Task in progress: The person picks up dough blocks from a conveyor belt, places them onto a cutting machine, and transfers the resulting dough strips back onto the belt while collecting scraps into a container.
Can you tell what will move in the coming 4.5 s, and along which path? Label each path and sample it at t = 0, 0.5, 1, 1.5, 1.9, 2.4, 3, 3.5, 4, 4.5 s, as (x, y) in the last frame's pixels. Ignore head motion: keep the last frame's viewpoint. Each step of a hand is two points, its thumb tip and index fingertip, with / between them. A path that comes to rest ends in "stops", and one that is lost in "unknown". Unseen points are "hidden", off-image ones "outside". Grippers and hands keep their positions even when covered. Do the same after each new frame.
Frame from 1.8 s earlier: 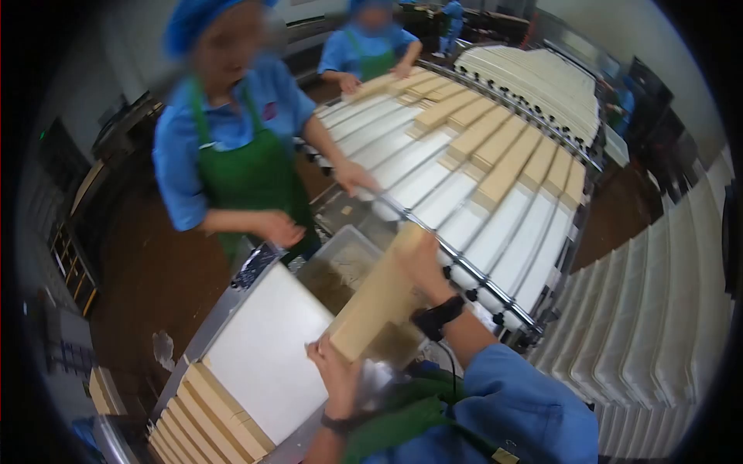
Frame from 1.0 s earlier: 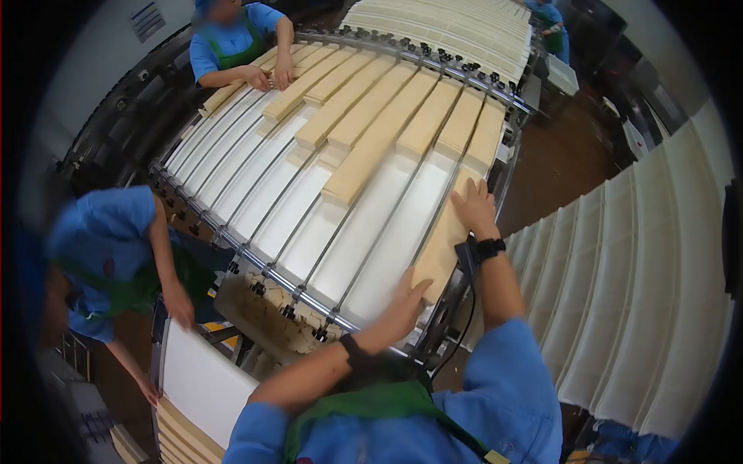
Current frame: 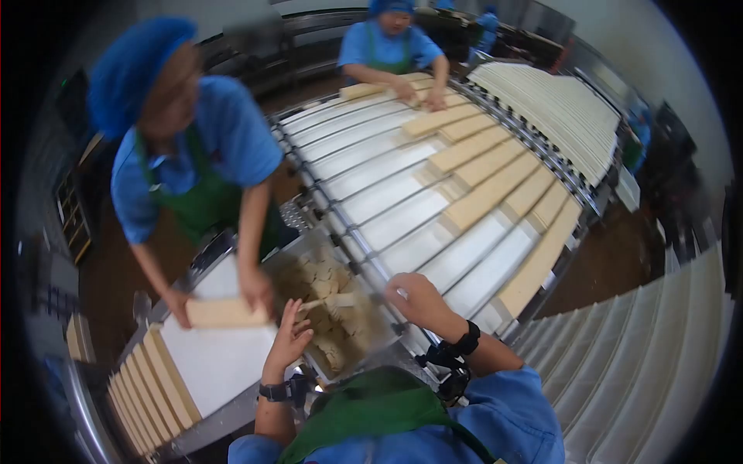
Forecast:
long dough block: (172, 376) (154, 382) (152, 379) (160, 370) (212, 336) (443, 311) (508, 259) (523, 243) (506, 245) hidden
small dough scrap: hidden hidden hidden hidden hidden hidden hidden (491, 275) (357, 292) hidden
left hand: (311, 333)/(298, 300) (202, 394)/(184, 396) (204, 402)/(184, 409) (208, 398)/(188, 399) (238, 372)/(214, 358) (401, 363)/(405, 327) (475, 314)/(477, 281) (483, 278)/(501, 256) (344, 297)/(358, 274) (221, 363)/(200, 367)
right hand: (387, 293)/(391, 291) (233, 334)/(232, 329) (168, 345)/(165, 324) (170, 332)/(171, 307) (254, 289)/(276, 266) (480, 261)/(497, 261) (522, 220)/(525, 228) (523, 218)/(538, 214) (425, 256)/(432, 231) (261, 320)/(253, 299)

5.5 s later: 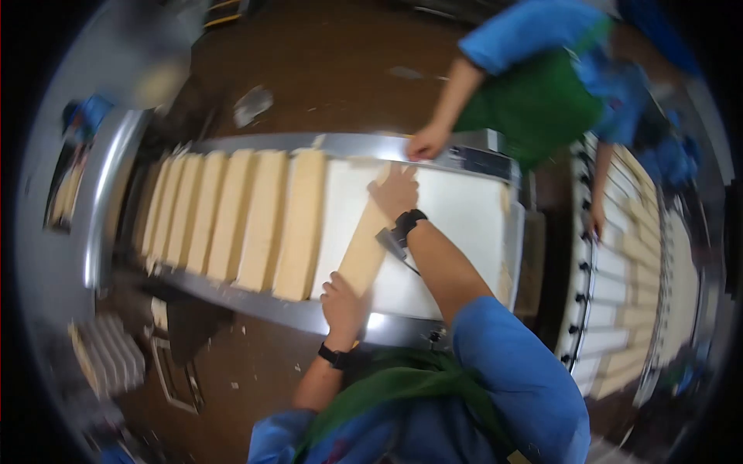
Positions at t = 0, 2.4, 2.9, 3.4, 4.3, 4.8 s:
long dough block: (368, 238) (616, 337) hidden hidden hidden hidden
long dough block: hidden (366, 249) (366, 249) (344, 226) (439, 243) (589, 291)
left hand: (371, 291)/(334, 274) (564, 325)/(580, 299) (448, 293)/(450, 284) (341, 294)/(305, 281) (402, 301)/(378, 271) (534, 305)/(545, 271)
right hand: (375, 185)/(396, 166) (624, 335)/(628, 329) (588, 299)/(591, 299) (464, 252)/(470, 236) (440, 198)/(464, 183) (597, 268)/(610, 274)

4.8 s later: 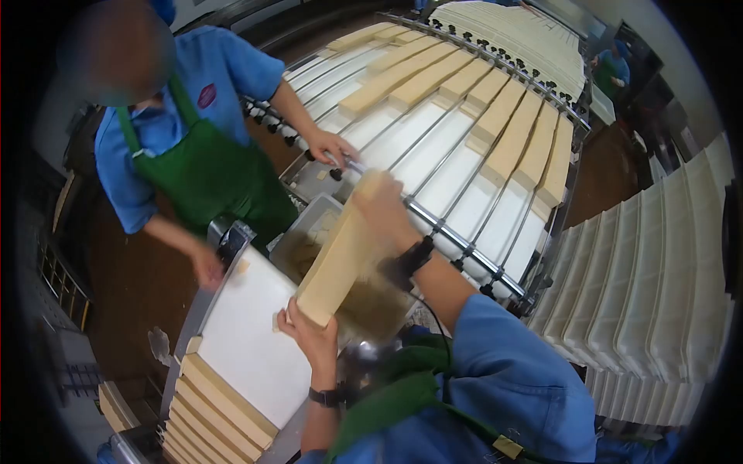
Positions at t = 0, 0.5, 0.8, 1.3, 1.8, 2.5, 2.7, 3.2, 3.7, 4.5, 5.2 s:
long dough block: (342, 252) (426, 155) (444, 136) (462, 120) (450, 130) hidden hidden hidden hidden hidden hidden
long dough block: hidden hidden hidden hidden (242, 384) (228, 415) (226, 415) (214, 419) (237, 352) (407, 124) (440, 97)
small dough scrap: hidden hidden hidden (433, 152) (378, 216) hidden hidden hidden hidden hidden hidden
left hand: (329, 317)/(292, 298) (396, 201)/(386, 174) (414, 178)/(410, 154) (430, 159)/(431, 138) (381, 234)/(371, 201) (274, 405)/(258, 427) (278, 415)/(264, 432) (278, 410)/(263, 425) (300, 388)/(274, 389) (370, 183)/(352, 152) (397, 152)/(393, 130)
right hand: (353, 198)/(379, 172) (443, 117)/(451, 119) (457, 105)/(465, 111) (465, 105)/(476, 103) (448, 122)/(458, 108) (303, 326)/(297, 322) (267, 351)/(254, 341) (200, 374)/(189, 355) (237, 305)/(242, 277) (416, 103)/(431, 108) (438, 90)/(449, 90)

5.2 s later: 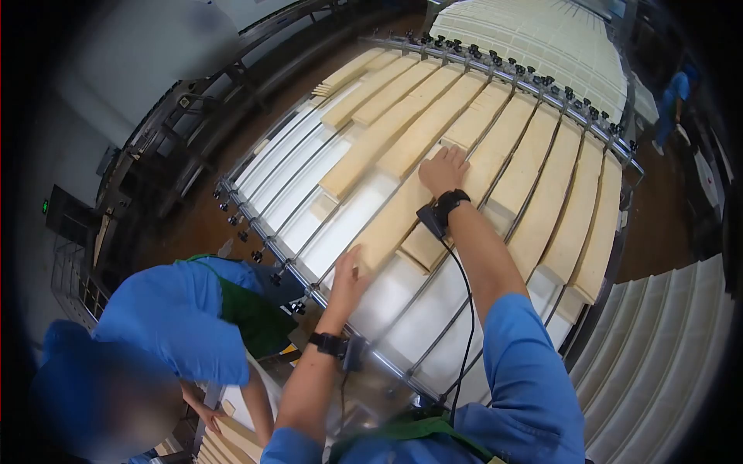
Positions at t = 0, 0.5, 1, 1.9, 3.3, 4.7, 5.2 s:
long dough block: hidden (240, 456) (240, 456) (239, 458) (414, 339) hidden hidden
left hand: (364, 276)/(356, 247) (328, 347)/(329, 323) (275, 426)/(264, 418) outside (372, 405)/(355, 379) (296, 451)/(286, 437) outside
right hand: (426, 161)/(445, 153) (416, 170)/(446, 151) (352, 264)/(354, 248) (220, 434)/(209, 417) (465, 240)/(481, 235) (317, 408)/(304, 387) (245, 433)/(231, 415)

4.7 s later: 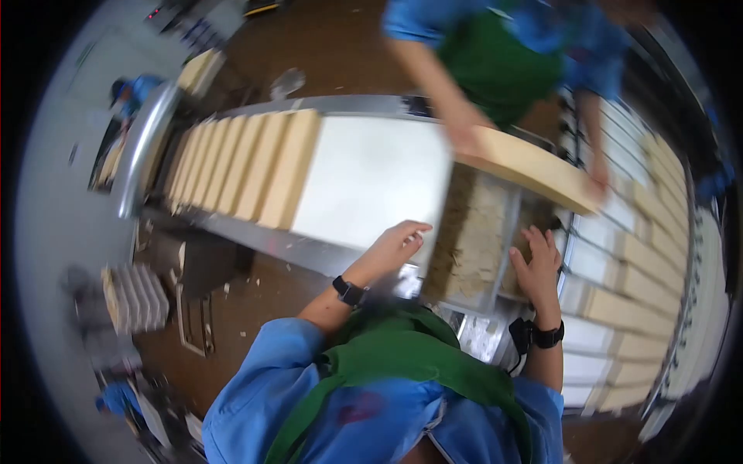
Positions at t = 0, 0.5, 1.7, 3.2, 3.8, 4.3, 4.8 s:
long dough block: (290, 169) (279, 166) (498, 263) (583, 407) (583, 405) (598, 402) (598, 402)
long dough block: (265, 166) (265, 166) (265, 166) (265, 166) (265, 166) (265, 166) (363, 180)
small dough scrap: hidden hidden hidden (546, 403) (555, 320) hidden hidden
left hand: (416, 246)/(425, 226) (297, 221)/(269, 211) (431, 267)/(446, 230) (543, 398)/(561, 403) (554, 322)/(572, 306) (455, 248)/(452, 217) (334, 234)/(308, 216)
right hand: (512, 254)/(525, 231) (342, 161)/(357, 137) (555, 275)/(576, 288) (595, 396)/(606, 398) (543, 402)/(576, 394) (526, 324)/(559, 300) (372, 162)/(387, 138)

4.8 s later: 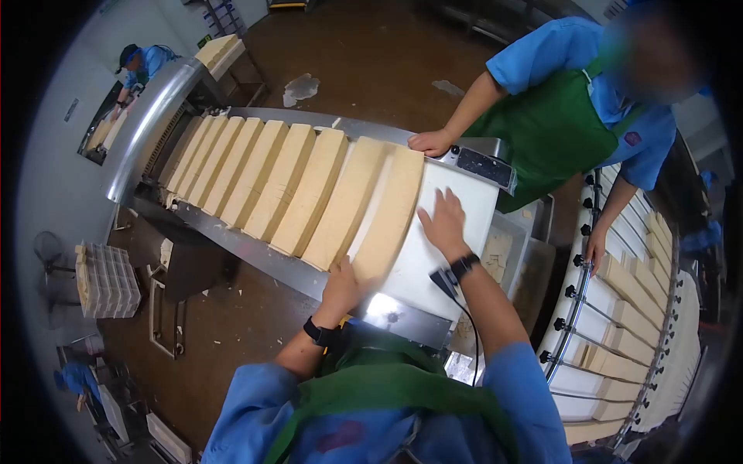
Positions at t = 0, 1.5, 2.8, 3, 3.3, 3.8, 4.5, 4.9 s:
long dough block: (388, 218) (538, 408) hidden hidden hidden hidden hidden hidden
long dough block: hidden hidden (377, 232) (372, 226) (373, 218) (389, 221) (572, 352) (587, 394)
left hand: (375, 282)/(344, 258) (530, 430)/(557, 415) (445, 280)/(439, 254) (364, 277)/(334, 257) (365, 284)/(333, 259) (375, 287)/(349, 262) (512, 345)/(535, 313) (556, 404)/(576, 387)
right hand: (421, 212)/(439, 190) (583, 408)/(582, 415) (531, 320)/(547, 301) (476, 273)/(492, 250) (403, 197)/(425, 176) (407, 177)/(435, 157) (597, 343)/(602, 355) (605, 384)/(601, 386)

